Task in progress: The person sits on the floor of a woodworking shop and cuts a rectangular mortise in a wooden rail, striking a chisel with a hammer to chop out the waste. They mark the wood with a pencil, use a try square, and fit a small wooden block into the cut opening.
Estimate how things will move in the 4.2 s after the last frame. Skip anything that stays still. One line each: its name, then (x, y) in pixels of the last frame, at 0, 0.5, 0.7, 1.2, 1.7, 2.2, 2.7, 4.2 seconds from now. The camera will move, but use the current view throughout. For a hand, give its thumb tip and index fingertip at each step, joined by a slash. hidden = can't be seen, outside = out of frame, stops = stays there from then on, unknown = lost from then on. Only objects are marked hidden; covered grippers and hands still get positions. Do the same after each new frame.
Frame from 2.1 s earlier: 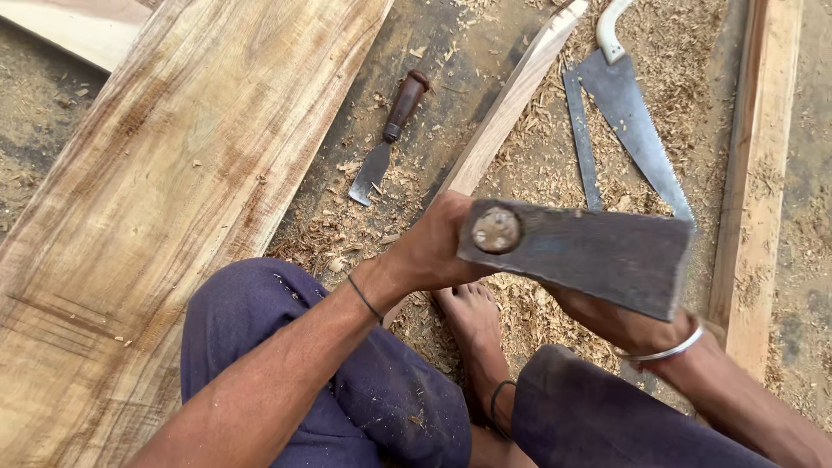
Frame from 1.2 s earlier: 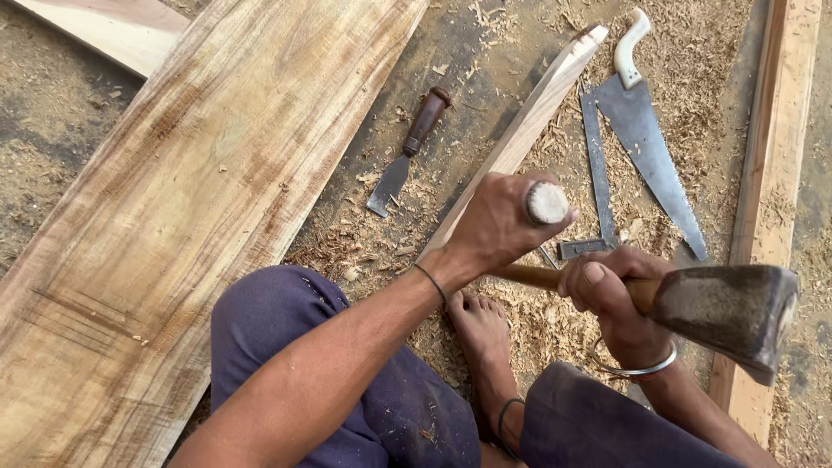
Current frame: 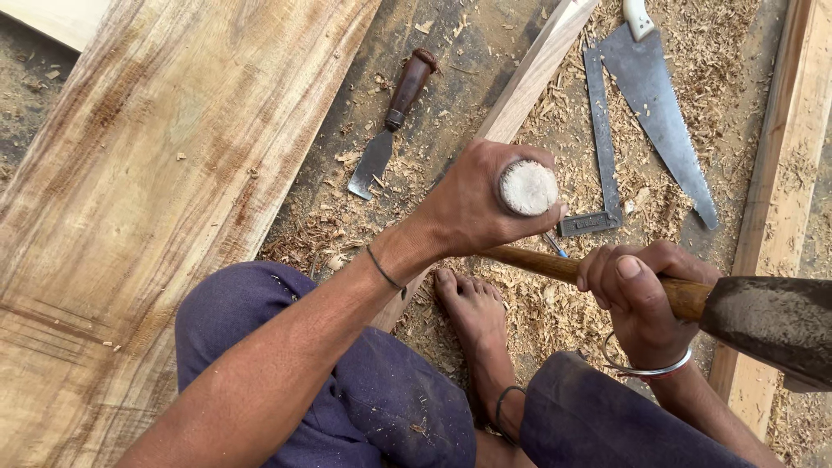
chisel with pale wooden handle: (525, 189) (490, 188) (480, 195) (491, 201) (513, 166) (517, 183) hidden hidden
adze hammer with wooden handle: (702, 303) (683, 273) (669, 273) (668, 192) (690, 276) (689, 274) (581, 223) (609, 236)
left hand: (559, 215)/(550, 189) (530, 206)/(515, 197) (520, 214)/(509, 196) (528, 218)/(512, 204) (554, 189)/(538, 180) (556, 206)/(542, 189) (539, 228)/(539, 198) (568, 227)/(566, 201)
right hand: (632, 263)/(635, 299) (617, 232)/(621, 272) (729, 211)/(708, 256) (594, 236)/(604, 246) (633, 252)/(628, 274) (618, 258)/(622, 286) (569, 250)/(572, 213) (607, 252)/(617, 257)

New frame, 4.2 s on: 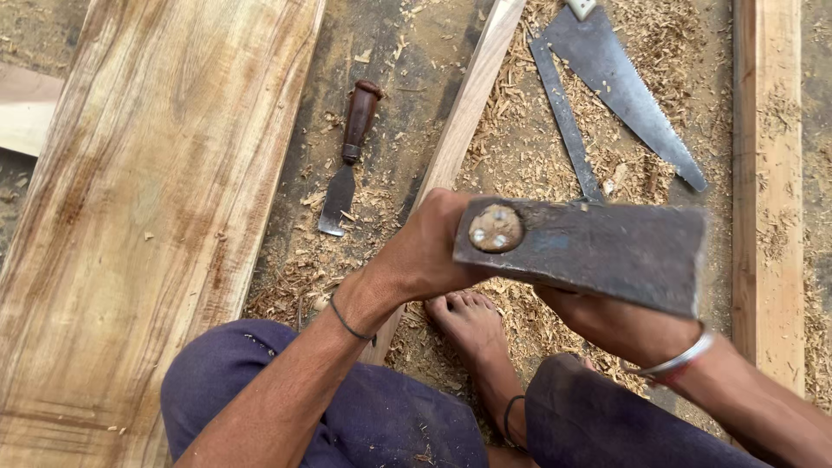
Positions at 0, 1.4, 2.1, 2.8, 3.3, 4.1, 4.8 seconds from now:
chisel with pale wooden handle: hidden (421, 193) (442, 266) (448, 257) (445, 171) (451, 254) (454, 268)
adze hammer with wooden handle: (572, 254) (667, 302) (658, 300) (724, 276) (591, 247) (667, 318) (566, 298)
left hand: (522, 259)/(517, 231) (484, 220)/(433, 173) (494, 258)/(476, 260) (487, 261)/(468, 253) (493, 175)/(479, 180) (501, 266)/(476, 272) (497, 329)/(504, 288)
right hand: (572, 271)/(585, 274) (620, 274)/(622, 309) (580, 270)/(579, 299) (752, 211)/(744, 172) (524, 293)/(529, 289) (598, 287)/(597, 313) (532, 314)/(542, 275)

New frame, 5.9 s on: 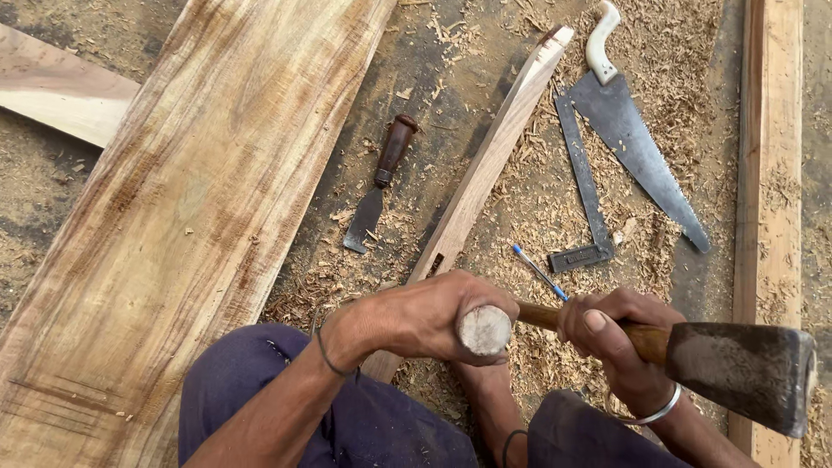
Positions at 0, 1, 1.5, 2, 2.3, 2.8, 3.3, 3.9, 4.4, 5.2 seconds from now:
chisel with pale wooden handle: (482, 329) (492, 224) (484, 237) (500, 194) (507, 164) (492, 151) (502, 160) (498, 178) (495, 158) (502, 160)
adze hammer with wooden handle: (670, 348) (670, 338) (573, 230) (673, 319) (677, 335) (677, 331) (681, 325) (687, 327) stops
left hand: (495, 373)/(507, 335) (529, 263)/(512, 246) (524, 262)/(517, 241) (526, 197)/(514, 202) (531, 172)/(515, 183) (516, 168)/(508, 171) (520, 172)/(510, 182) (520, 187)/(507, 182) (526, 167)/(503, 184) (531, 175)/(515, 175)
right hand: (592, 312)/(596, 333) (598, 307)/(601, 333) (557, 259)/(564, 261) (601, 286)/(605, 311) (607, 295)/(609, 319) (604, 295)/(605, 321) (612, 287)/(614, 312) (615, 287)/(620, 316) stops

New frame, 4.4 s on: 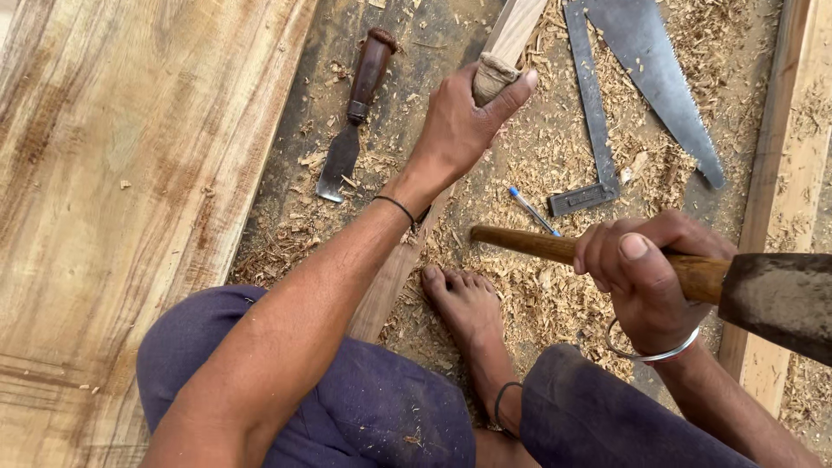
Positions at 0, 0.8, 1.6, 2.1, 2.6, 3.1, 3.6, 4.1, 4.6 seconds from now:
chisel with pale wooden handle: (491, 82) (499, 84) (507, 78) (504, 92) (488, 104) (500, 108) (507, 93) (504, 113) (514, 111)
adze hammer with wooden handle: (718, 281) (719, 277) (725, 287) (721, 280) (585, 122) (589, 136) (650, 137) (628, 141) (593, 159)
left hand: (529, 91)/(500, 114) (534, 101)/(514, 102) (542, 97)/(526, 86) (539, 109)/(523, 101) (531, 105)/(512, 105) (535, 109)/(517, 118) (549, 105)/(531, 109) (535, 130)/(522, 128) (550, 120)/(534, 122)
right hand: (635, 235)/(634, 270) (635, 231)/(634, 269) (641, 238)/(637, 277) (637, 234)/(635, 270) (576, 135)/(601, 163) (570, 158)/(590, 181) (608, 137)/(618, 174) (599, 143)/(612, 172) (571, 173)/(583, 196)

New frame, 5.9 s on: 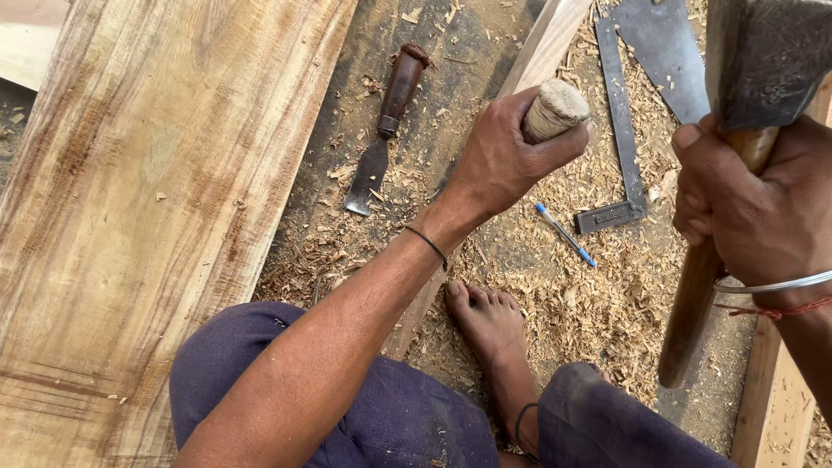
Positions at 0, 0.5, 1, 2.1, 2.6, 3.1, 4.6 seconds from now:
chisel with pale wooden handle: (550, 114) (525, 113) (530, 113) (533, 115) (529, 115) (526, 118) (532, 125)
adze hammer with wooden handle: (750, 143) (633, 148) (626, 147) (784, 65) (643, 157) (630, 152) (790, 103)
left hand: (586, 138)/(570, 128) (568, 126)/(552, 120) (565, 133)/(551, 128) (563, 133)/(550, 127) (561, 135)/(546, 139) (556, 130)/(539, 135) (564, 140)/(546, 142)
right hand: (683, 132)/(692, 177) (601, 160)/(636, 185) (602, 164)/(629, 190) (720, 49)/(717, 93) (611, 171)/(621, 191) (598, 162)/(615, 191) (711, 91)/(698, 142)

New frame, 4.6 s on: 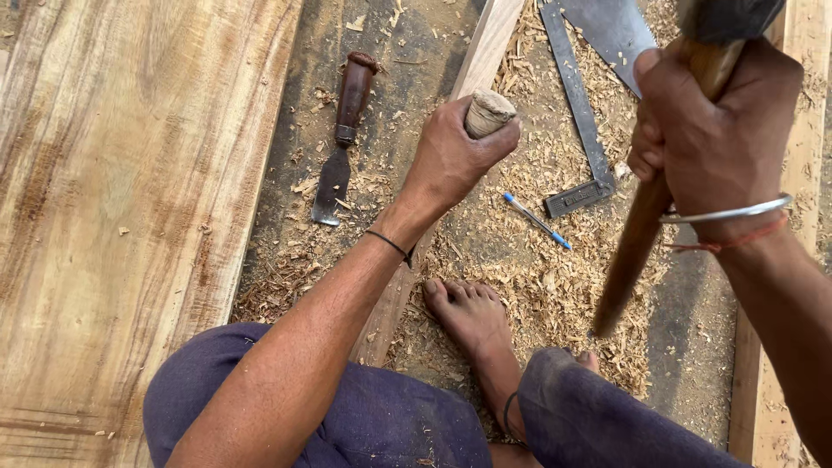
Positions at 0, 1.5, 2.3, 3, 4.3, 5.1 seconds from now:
chisel with pale wooden handle: (486, 117) (470, 66) (427, 256) (445, 179) (477, 271) (465, 190)
adze hammer with wooden handle: (709, 68) (699, 230) (657, 246) (573, 226) (643, 294) (676, 294)
left hand: (518, 128)/(504, 132) (532, 68)/(502, 102) (476, 257)/(461, 248) (497, 194)/(486, 184) (510, 290)/(498, 267) (519, 208)/(497, 196)
right hand: (635, 65)/(632, 116) (649, 186)/(647, 205) (576, 246)/(580, 262) (533, 270)/(528, 234) (577, 300)/(597, 271) (597, 266)/(611, 293)

